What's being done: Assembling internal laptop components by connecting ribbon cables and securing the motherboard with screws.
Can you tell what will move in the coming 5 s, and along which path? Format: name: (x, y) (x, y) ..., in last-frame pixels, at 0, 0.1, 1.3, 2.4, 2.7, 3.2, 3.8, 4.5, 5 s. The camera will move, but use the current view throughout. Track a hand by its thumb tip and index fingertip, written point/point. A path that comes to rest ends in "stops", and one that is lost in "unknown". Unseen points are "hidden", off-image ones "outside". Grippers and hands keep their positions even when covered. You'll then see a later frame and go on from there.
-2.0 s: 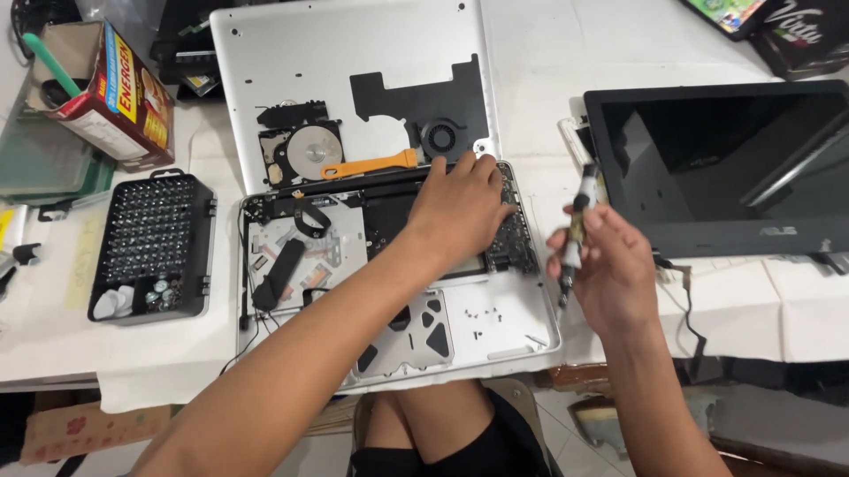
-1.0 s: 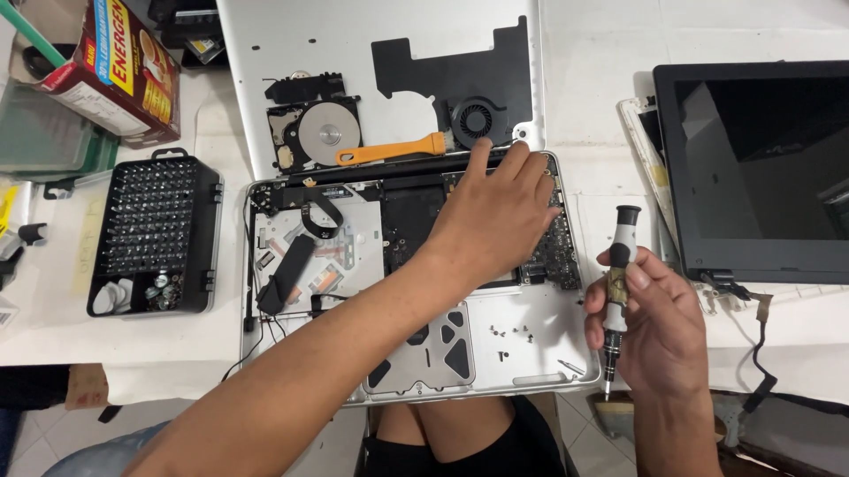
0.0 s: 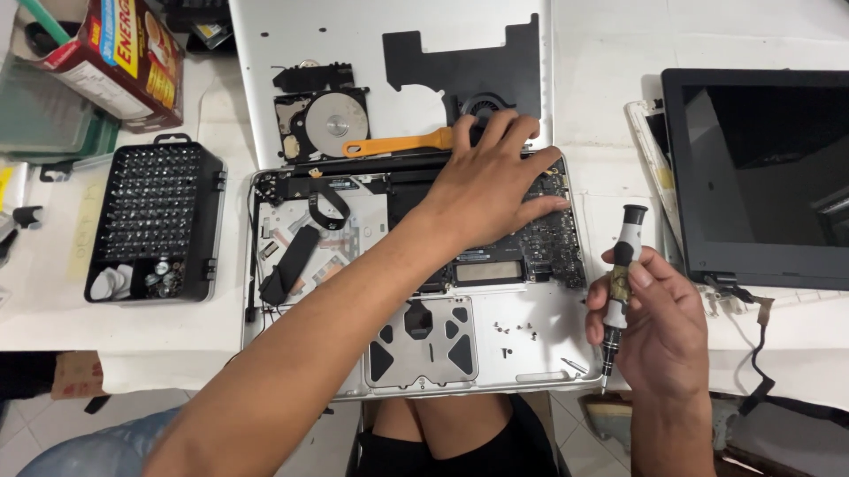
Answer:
gray and black precision screwdriver: (620, 289) (618, 290) (619, 290) (663, 184) (504, 128) (502, 222) (495, 236) (577, 155) (567, 141)
left hand: (564, 207)/(554, 158) (564, 207)/(555, 154) (563, 208)/(539, 174) (458, 373)/(446, 332) (428, 406)/(417, 370) (485, 357)/(472, 341) (488, 351)/(473, 333) (466, 260)/(481, 229) (453, 226)/(460, 219)
right hand: (630, 271)/(617, 279) (630, 271)/(621, 286) (633, 274)/(623, 276) (673, 177)/(650, 175) (502, 107)/(490, 89) (492, 235)/(490, 212) (480, 248)/(485, 238) (582, 143)/(597, 117) (567, 130)/(587, 111)

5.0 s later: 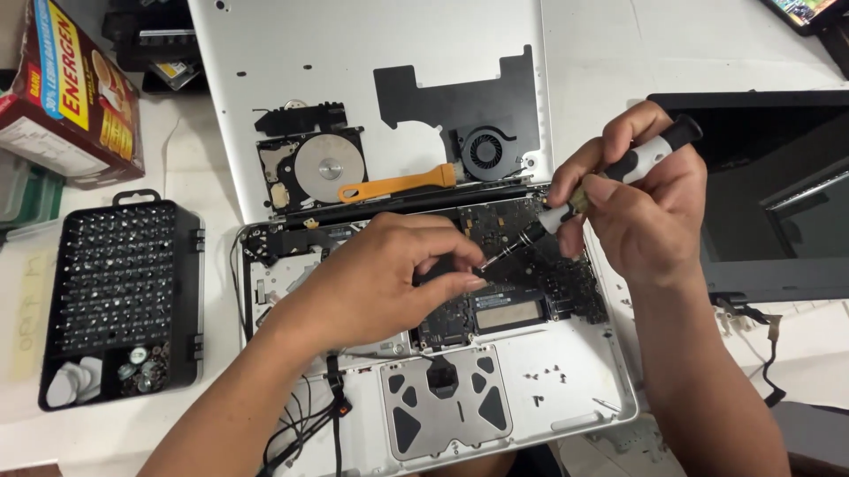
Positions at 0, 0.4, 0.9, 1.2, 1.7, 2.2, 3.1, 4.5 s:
gray and black precision screwdriver: (592, 191) (590, 195) (644, 169) (621, 172) (622, 179) (611, 186) (608, 186) (698, 408)
left hand: (478, 287)/(481, 275) (476, 283)/(475, 283) (494, 343)/(494, 345) (494, 366)/(506, 373) (513, 377)/(518, 385) (525, 379)/(524, 388) (533, 369)/(529, 382) (484, 386)/(501, 384)
right hand: (591, 180)/(612, 160) (590, 184)/(607, 166) (623, 153)/(654, 145) (605, 154)/(636, 149) (591, 163)/(622, 204) (588, 174)/(619, 168) (587, 173)/(617, 171) (689, 393)/(712, 389)

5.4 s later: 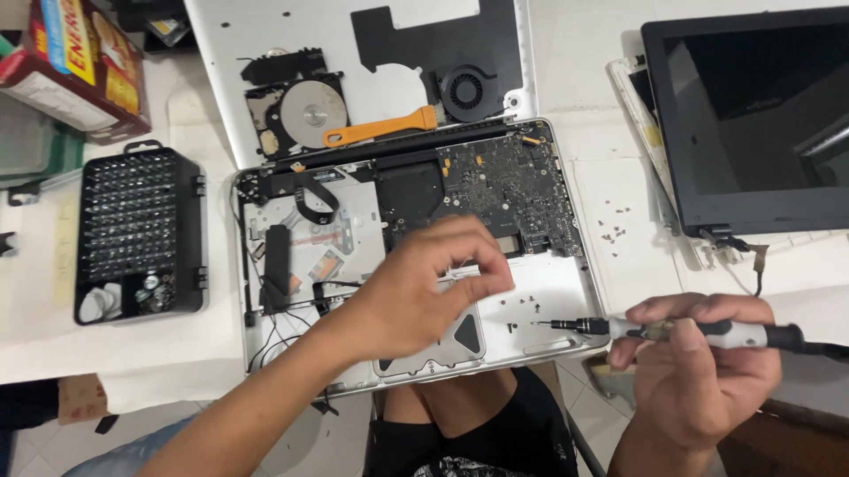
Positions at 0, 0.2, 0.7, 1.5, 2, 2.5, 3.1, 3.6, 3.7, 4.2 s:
gray and black precision screwdriver: (677, 331) (667, 357) (678, 384) (686, 389) (684, 386) (662, 379) (675, 331) (664, 257) (661, 235) (504, 178)
tiny screw: hidden hidden (519, 289) (524, 294) (528, 288) (519, 276) (531, 240) (512, 255) (510, 242) hidden
left hand: (506, 283)/(499, 291) (491, 250)/(491, 268) (510, 274)/(503, 303) (519, 275)/(517, 302) (523, 265)/(507, 301) (515, 260)/(512, 284) (519, 232)/(522, 254) (437, 212)/(441, 200) (437, 236)/(436, 207) (424, 261)/(451, 238)
right hand: (683, 324)/(689, 317) (682, 366)/(698, 349) (696, 409)/(729, 378) (709, 411)/(736, 388) (715, 412)/(736, 385) (683, 403)/(712, 389) (705, 344)/(724, 328) (692, 255)/(738, 234) (677, 231)/(723, 191) (491, 215)/(519, 104)

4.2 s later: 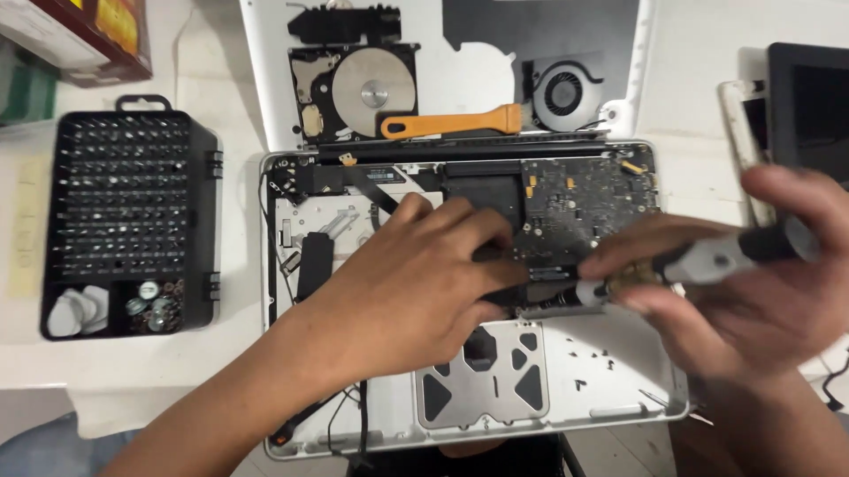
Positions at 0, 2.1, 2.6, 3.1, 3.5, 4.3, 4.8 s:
gray and black precision screwdriver: (670, 269) hidden (627, 338) (639, 360) (631, 358) (628, 357) (630, 351)
left hand: (490, 314)/(521, 286) (475, 321)/(473, 305) (477, 316)/(476, 307) (455, 342)/(481, 334) (463, 348)/(473, 336) (488, 336)/(486, 325) (481, 339)/(483, 327)

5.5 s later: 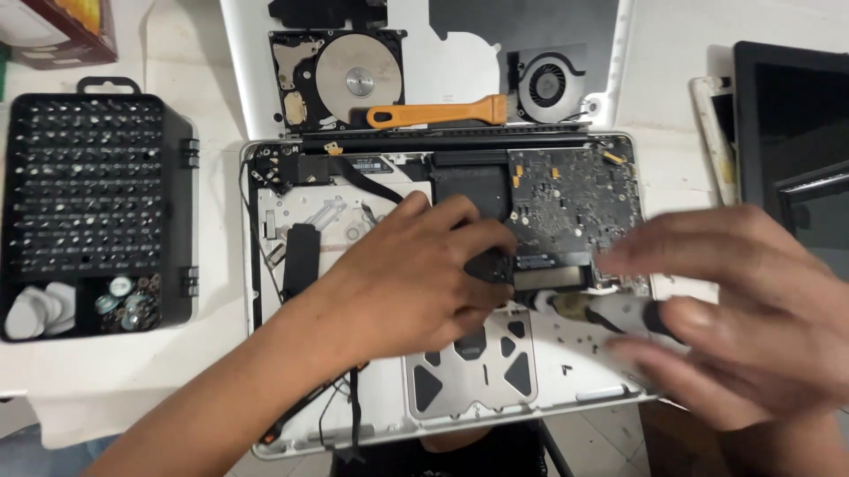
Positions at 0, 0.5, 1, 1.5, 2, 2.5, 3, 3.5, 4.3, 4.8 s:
gray and black precision screwdriver: (608, 309) (595, 309) (610, 310) (615, 308) (614, 319) (615, 322) (600, 341) (611, 334) (610, 333) (598, 327)
left hand: (486, 325)/(499, 316) (496, 312)/(503, 308) (492, 307)/(519, 311) (495, 311)/(504, 293) (494, 312)/(504, 281) (491, 288)/(497, 271) (501, 258)/(489, 255) (501, 255)/(489, 252) (503, 253)/(495, 247) (500, 251)/(496, 244)
right hand: (607, 350)/(676, 302) (613, 301)/(620, 272) (587, 330)/(640, 302) (628, 303)/(638, 298) (599, 344)/(650, 301) (618, 339)/(646, 315) (582, 362)/(627, 339) (618, 331)/(619, 316) (611, 334)/(632, 307) (576, 348)/(619, 312)

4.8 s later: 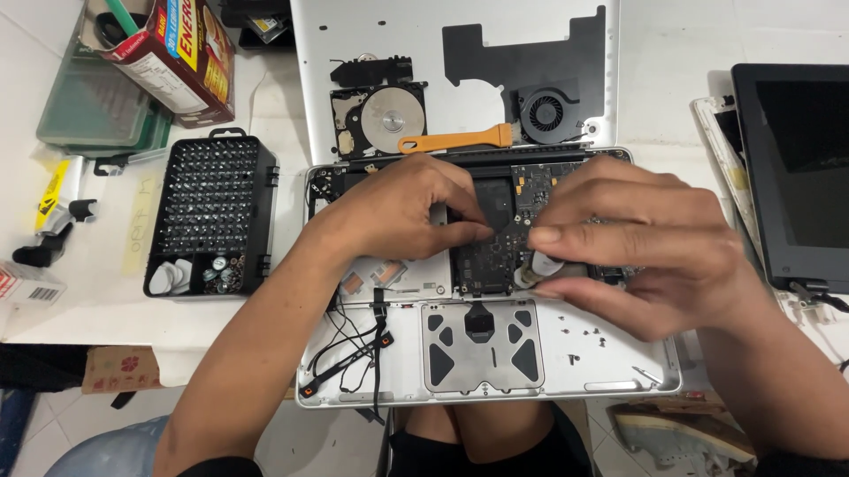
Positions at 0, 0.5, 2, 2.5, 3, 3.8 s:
gray and black precision screwdriver: (539, 265) (540, 270) (554, 277) (548, 280) stops
right hand: (532, 292)/(542, 243) (530, 284)/(539, 248) (550, 307)/(559, 267) (549, 293)/(555, 267) (551, 294)/(549, 269) (550, 294)/(556, 276)

